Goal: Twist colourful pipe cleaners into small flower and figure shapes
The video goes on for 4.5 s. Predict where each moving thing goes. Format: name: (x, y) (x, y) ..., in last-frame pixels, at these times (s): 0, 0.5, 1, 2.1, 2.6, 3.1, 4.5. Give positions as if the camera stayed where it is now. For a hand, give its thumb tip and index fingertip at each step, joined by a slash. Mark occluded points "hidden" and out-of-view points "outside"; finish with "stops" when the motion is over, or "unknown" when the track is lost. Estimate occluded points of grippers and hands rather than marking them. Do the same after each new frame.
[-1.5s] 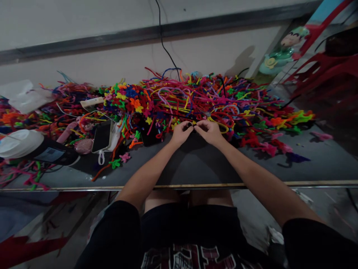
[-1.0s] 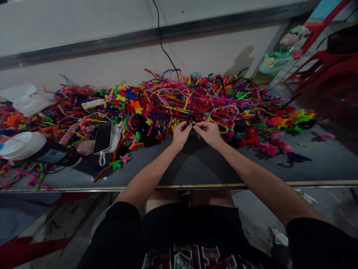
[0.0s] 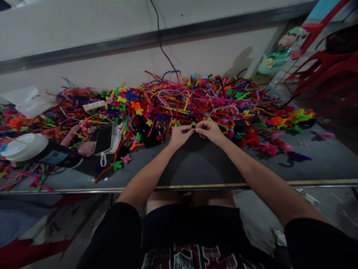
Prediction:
left hand: (194, 130)/(194, 129) (190, 123)/(187, 126) (195, 130)/(194, 128) (192, 125)/(191, 122) (193, 127)/(193, 125) (193, 128)/(191, 127) (193, 130)/(194, 129)

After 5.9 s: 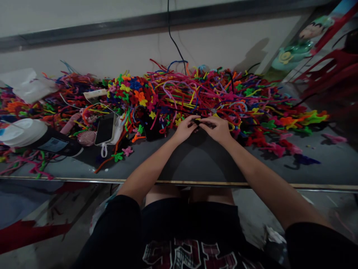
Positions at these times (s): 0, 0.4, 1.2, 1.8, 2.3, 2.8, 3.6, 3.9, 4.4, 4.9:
left hand: (198, 124)/(200, 119) (197, 124)/(198, 124) (196, 122)/(194, 125) (196, 123)/(198, 122) (194, 121)/(194, 119) (196, 121)/(197, 118) (197, 124)/(197, 120) (196, 126)/(198, 123) (194, 122)/(198, 120) (198, 123)/(201, 121)

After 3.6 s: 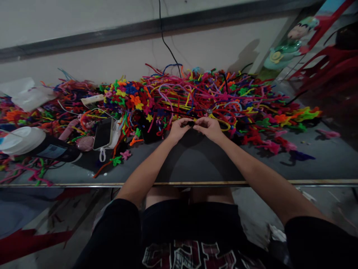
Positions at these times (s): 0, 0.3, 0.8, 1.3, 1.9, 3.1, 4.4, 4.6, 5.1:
black pipe cleaner: (191, 124) (192, 126) (192, 122) (195, 119) (198, 120) stops
right hand: (193, 127)/(195, 124) (193, 129)/(196, 126) (192, 127)/(193, 123) (197, 121)/(196, 119) stops

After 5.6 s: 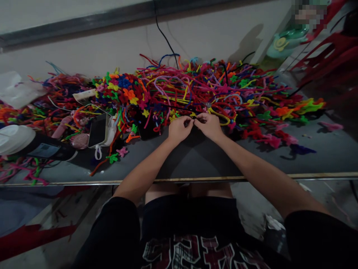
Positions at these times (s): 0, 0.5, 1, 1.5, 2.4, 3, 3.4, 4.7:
right hand: (195, 121)/(195, 121) (195, 119)/(196, 119) (197, 116)/(199, 115) (195, 118)/(195, 116) (198, 115)/(198, 114) (196, 117)/(197, 117) stops

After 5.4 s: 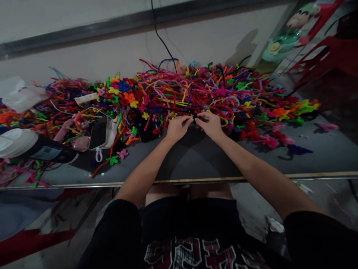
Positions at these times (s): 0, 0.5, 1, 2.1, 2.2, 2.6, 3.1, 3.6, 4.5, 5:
left hand: (192, 120)/(192, 119) (191, 120)/(192, 121) (192, 121)/(193, 121) (191, 121)/(191, 123) (191, 121)/(190, 124) (187, 116)/(188, 113) (189, 123)/(189, 120) (189, 119)/(189, 111) (185, 125)/(184, 131) (188, 124)/(187, 128)

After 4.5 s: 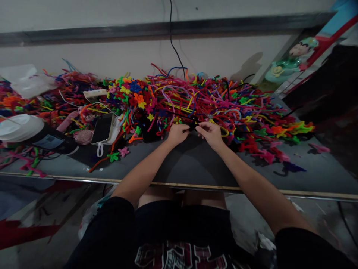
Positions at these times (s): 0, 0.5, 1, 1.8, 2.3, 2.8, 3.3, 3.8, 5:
black pipe cleaner: (192, 127) (192, 126) (195, 126) (197, 128) (198, 119) (197, 122) (197, 126) stops
left hand: (188, 131)/(186, 136) (190, 130)/(190, 134) (191, 127)/(194, 125) (190, 132)/(192, 124) (182, 119)/(185, 110) (193, 125)/(193, 131) (195, 127)/(194, 131) (196, 130)/(196, 132) (192, 124)/(195, 129)
right hand: (196, 127)/(197, 127) (196, 127)/(196, 126) (196, 127)/(197, 125) (203, 126)/(201, 123) (208, 120)/(205, 119) (199, 125)/(196, 117) (203, 124)/(196, 122) (201, 123)/(196, 122) (202, 127)/(197, 124)

